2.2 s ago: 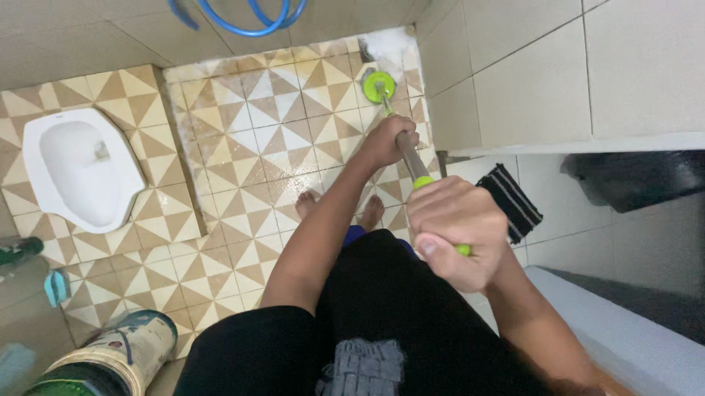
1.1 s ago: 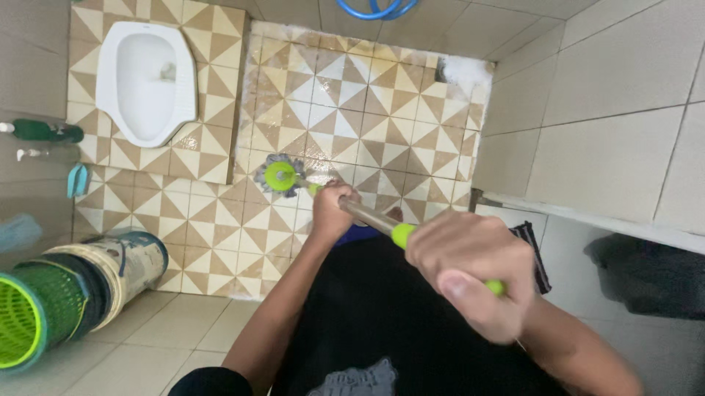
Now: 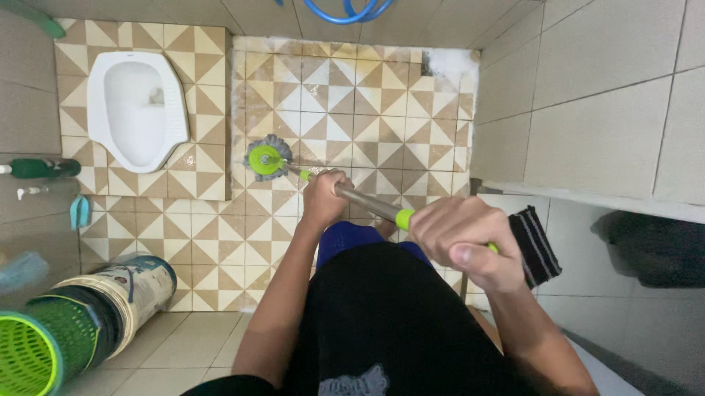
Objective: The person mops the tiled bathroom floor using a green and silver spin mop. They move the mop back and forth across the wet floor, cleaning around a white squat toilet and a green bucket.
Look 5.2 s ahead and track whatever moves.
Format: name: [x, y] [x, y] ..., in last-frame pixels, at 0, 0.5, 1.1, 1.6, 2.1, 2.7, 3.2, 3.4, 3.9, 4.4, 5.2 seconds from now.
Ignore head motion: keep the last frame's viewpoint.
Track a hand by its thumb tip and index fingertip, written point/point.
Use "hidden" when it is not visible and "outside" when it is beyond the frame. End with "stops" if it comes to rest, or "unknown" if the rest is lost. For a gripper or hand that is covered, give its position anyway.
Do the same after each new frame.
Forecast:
green and silver spin mop: [358, 198] [496, 214] [433, 206] [435, 199] [478, 200] [376, 170] [427, 185] [407, 182] [326, 158] [430, 181] [386, 198]
left hand: [352, 185]/[348, 190] [480, 209]/[470, 202] [415, 197]/[408, 198] [408, 191]/[407, 186] [471, 193]/[461, 190] [361, 158]/[356, 162] [427, 184]/[425, 180] [425, 185]/[411, 183] [325, 146]/[321, 151] [440, 172]/[429, 172] [360, 196]/[357, 193]
right hand: [456, 250]/[473, 271] [557, 320]/[579, 345] [574, 307]/[573, 329] [579, 295]/[578, 319] [485, 290]/[525, 303] [485, 212]/[482, 242] [395, 242]/[435, 254] [353, 248]/[399, 256] [399, 209]/[407, 239] [450, 274]/[457, 304] [498, 269]/[508, 286]

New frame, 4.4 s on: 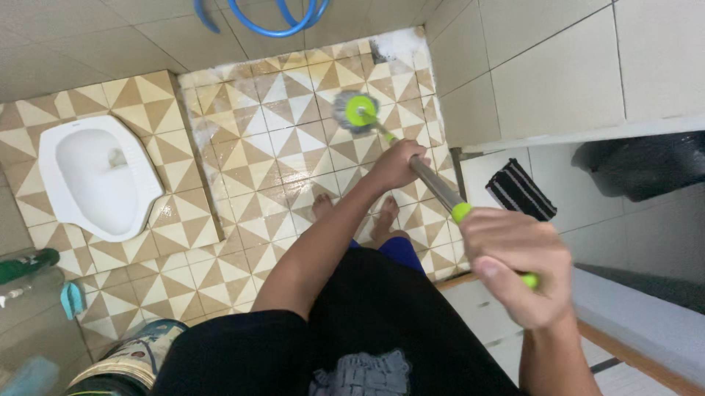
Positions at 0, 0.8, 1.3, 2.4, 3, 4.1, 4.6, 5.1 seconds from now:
green and silver spin mop: [427, 176] [391, 203] [509, 183] [403, 160] [460, 182] [476, 162] [396, 193] [454, 180]
left hand: [429, 162]/[418, 165] [361, 205]/[357, 203] [465, 178]/[463, 173] [375, 150]/[372, 153] [438, 167]/[430, 167] [465, 160]/[455, 160] [370, 189]/[363, 189] [415, 171]/[415, 174]
right hand: [485, 263]/[498, 287] [524, 246]/[534, 257] [685, 257]/outside [510, 240]/[541, 243] [537, 297]/[575, 286] [499, 235]/[537, 238] [521, 231]/[541, 239] [632, 263]/[639, 279]

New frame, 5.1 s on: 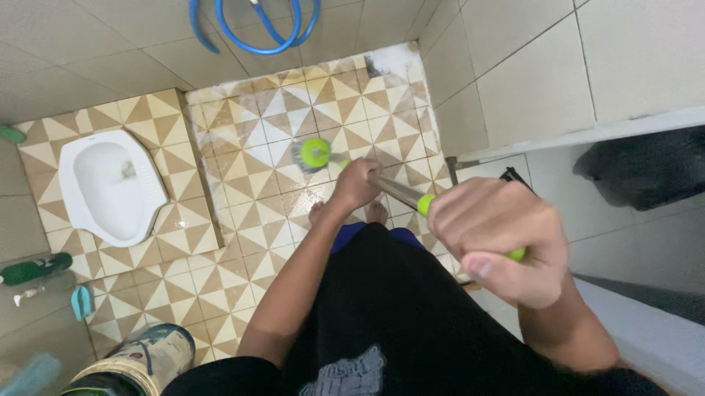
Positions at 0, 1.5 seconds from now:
green and silver spin mop: [388, 186] [420, 215]
left hand: [376, 178]/[376, 181] [421, 200]/[418, 202]
right hand: [481, 264]/[504, 281] [433, 332]/[466, 325]

